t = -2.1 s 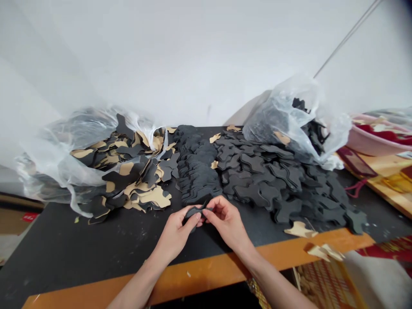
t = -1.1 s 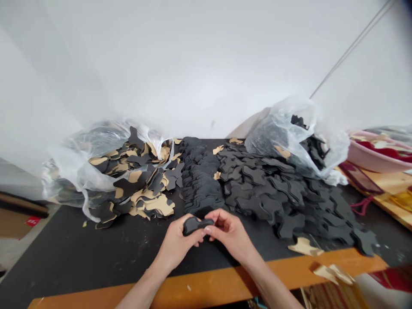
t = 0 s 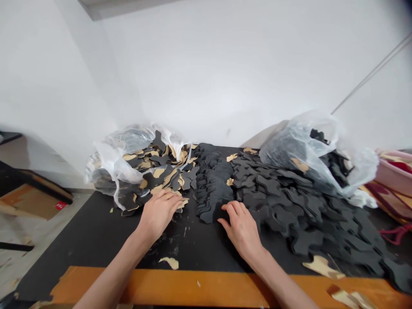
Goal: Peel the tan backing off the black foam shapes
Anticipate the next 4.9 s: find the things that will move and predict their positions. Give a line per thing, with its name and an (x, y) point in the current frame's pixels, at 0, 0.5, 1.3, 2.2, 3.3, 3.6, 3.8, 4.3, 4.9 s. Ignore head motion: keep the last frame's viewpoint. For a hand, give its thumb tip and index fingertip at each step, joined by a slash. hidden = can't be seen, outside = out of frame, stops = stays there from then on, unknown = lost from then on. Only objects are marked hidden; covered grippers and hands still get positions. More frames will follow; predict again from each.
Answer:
thin black foam shape: (211, 215) (214, 218) (205, 264) (211, 291) (217, 281) (220, 260) (218, 251) (217, 250) (216, 248)
tan-backed foam shape: (180, 204) (190, 248) hidden hidden hidden hidden hidden hidden hidden
left hand: (181, 200)/(183, 199) (187, 255)/(190, 243) (206, 255)/(204, 228) (211, 277)/(210, 285) (208, 273)/(209, 271) (212, 275)/(217, 267) (210, 266)/(216, 256) (211, 261)/(216, 248) (210, 260)/(216, 247)
right hand: (223, 216)/(221, 213) (224, 227)/(223, 222) (205, 261)/(201, 251) (215, 286)/(220, 269) (233, 279)/(226, 280) (225, 262)/(218, 251) (223, 258)/(215, 241) (226, 261)/(220, 249) (226, 260)/(219, 247)

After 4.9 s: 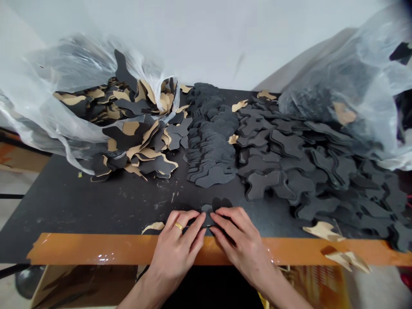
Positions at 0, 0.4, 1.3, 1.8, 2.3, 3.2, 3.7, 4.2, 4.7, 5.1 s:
thin black foam shape: (207, 215) (207, 216) (208, 217) (210, 220) (209, 204) (209, 224) (208, 222) stops
tan backing paper: hidden hidden hidden hidden (208, 211) (248, 289) hidden hidden hidden hidden
left hand: (200, 227)/(207, 216) (200, 227)/(207, 214) (197, 229)/(207, 215) (199, 227)/(209, 213) (197, 213)/(204, 203) (196, 225)/(204, 215) (191, 225)/(202, 227) (191, 225)/(201, 227) (189, 231)/(202, 230) (194, 228)/(196, 231)
right hand: (217, 227)/(210, 216) (217, 227)/(210, 216) (221, 228)/(209, 215) (222, 227)/(210, 215) (218, 214)/(207, 214) (244, 244)/(251, 243) (230, 227)/(216, 225) (228, 231)/(216, 225) (225, 235)/(215, 225) (231, 237)/(220, 229)

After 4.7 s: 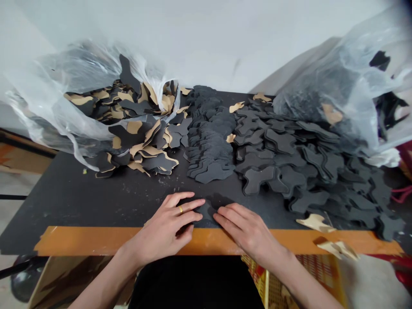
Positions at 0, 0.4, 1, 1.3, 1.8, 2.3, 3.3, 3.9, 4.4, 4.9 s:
thin black foam shape: (208, 214) (207, 213) (208, 219) (257, 183) (254, 184) stops
thin black foam shape: hidden hidden (209, 176) (209, 176) (209, 176) (204, 180) (200, 234) (202, 247) (204, 255) (202, 255)
left hand: (190, 223)/(202, 222) (194, 220)/(197, 222) (191, 217)/(202, 216) (173, 180)/(182, 175) (189, 132)/(186, 123) (164, 139)/(171, 134) (195, 218)/(195, 216) (195, 220)/(204, 223) (200, 228)/(206, 228) (199, 231)/(207, 233)
right hand: (224, 225)/(214, 216) (230, 227)/(219, 220) (229, 219)/(219, 228) (256, 183)/(258, 173) (217, 176)/(217, 170) (219, 180)/(220, 181) (203, 223)/(207, 216) (205, 228)/(209, 234) (205, 236)/(205, 240) (204, 238)/(205, 243)

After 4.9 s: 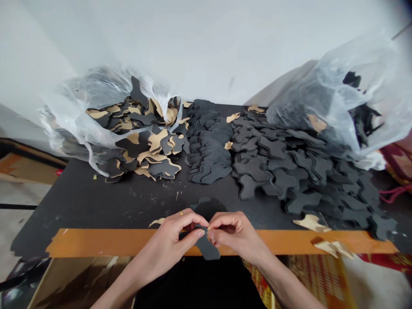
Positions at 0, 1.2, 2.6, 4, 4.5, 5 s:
thin black foam shape: (205, 244) (207, 241) (211, 234) (214, 232) (216, 229) (208, 220)
left hand: (202, 230)/(209, 231) (202, 227)/(208, 230) (202, 222)/(207, 222) (198, 231)/(210, 234) (200, 236)/(212, 224) (196, 224)/(196, 222)
right hand: (207, 234)/(207, 240) (208, 233)/(208, 239) (208, 221)/(211, 230) (215, 238)/(211, 224) (216, 232)/(215, 220) (214, 230)/(214, 220)

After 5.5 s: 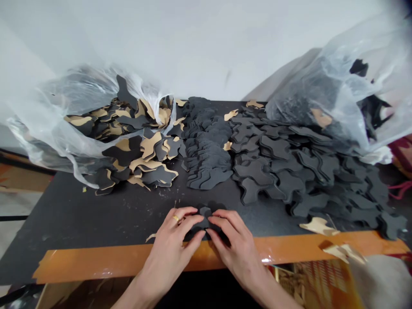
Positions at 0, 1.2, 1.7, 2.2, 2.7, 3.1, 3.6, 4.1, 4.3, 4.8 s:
thin black foam shape: (205, 219) (205, 214) (207, 214) (209, 216) (210, 217) stops
left hand: (198, 228)/(204, 220) (199, 224)/(206, 213) (198, 225)/(206, 213) (198, 226)/(207, 212) (200, 230)/(209, 217) stops
right hand: (213, 229)/(208, 221) (212, 225)/(207, 213) (212, 225)/(206, 214) (216, 228)/(210, 217) (220, 230)/(212, 222) (220, 232)/(213, 224) (220, 231)/(215, 218) (230, 226)/(214, 221) (231, 227)/(215, 224) (227, 229)/(215, 223)

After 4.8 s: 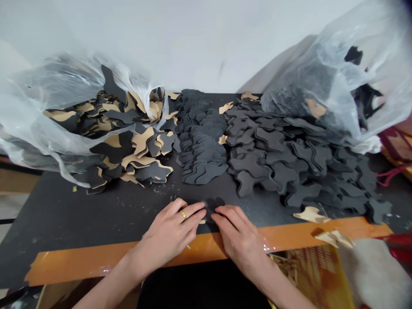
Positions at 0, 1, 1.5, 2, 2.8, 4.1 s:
thin black foam shape: (209, 211) (195, 210) (207, 220) (205, 218) (206, 218) (202, 214)
tan backing paper: (202, 221) (196, 224) (223, 255) hidden hidden hidden
left hand: (196, 222)/(207, 212) (190, 222)/(203, 211) (192, 222)/(200, 217) (191, 222)/(198, 224) (195, 227)/(201, 227) (192, 227)/(197, 228)
right hand: (223, 222)/(211, 217) (208, 226)/(201, 233) (230, 237)/(225, 230) (225, 220)/(214, 218) (228, 222)/(215, 218) (217, 221)/(215, 220)

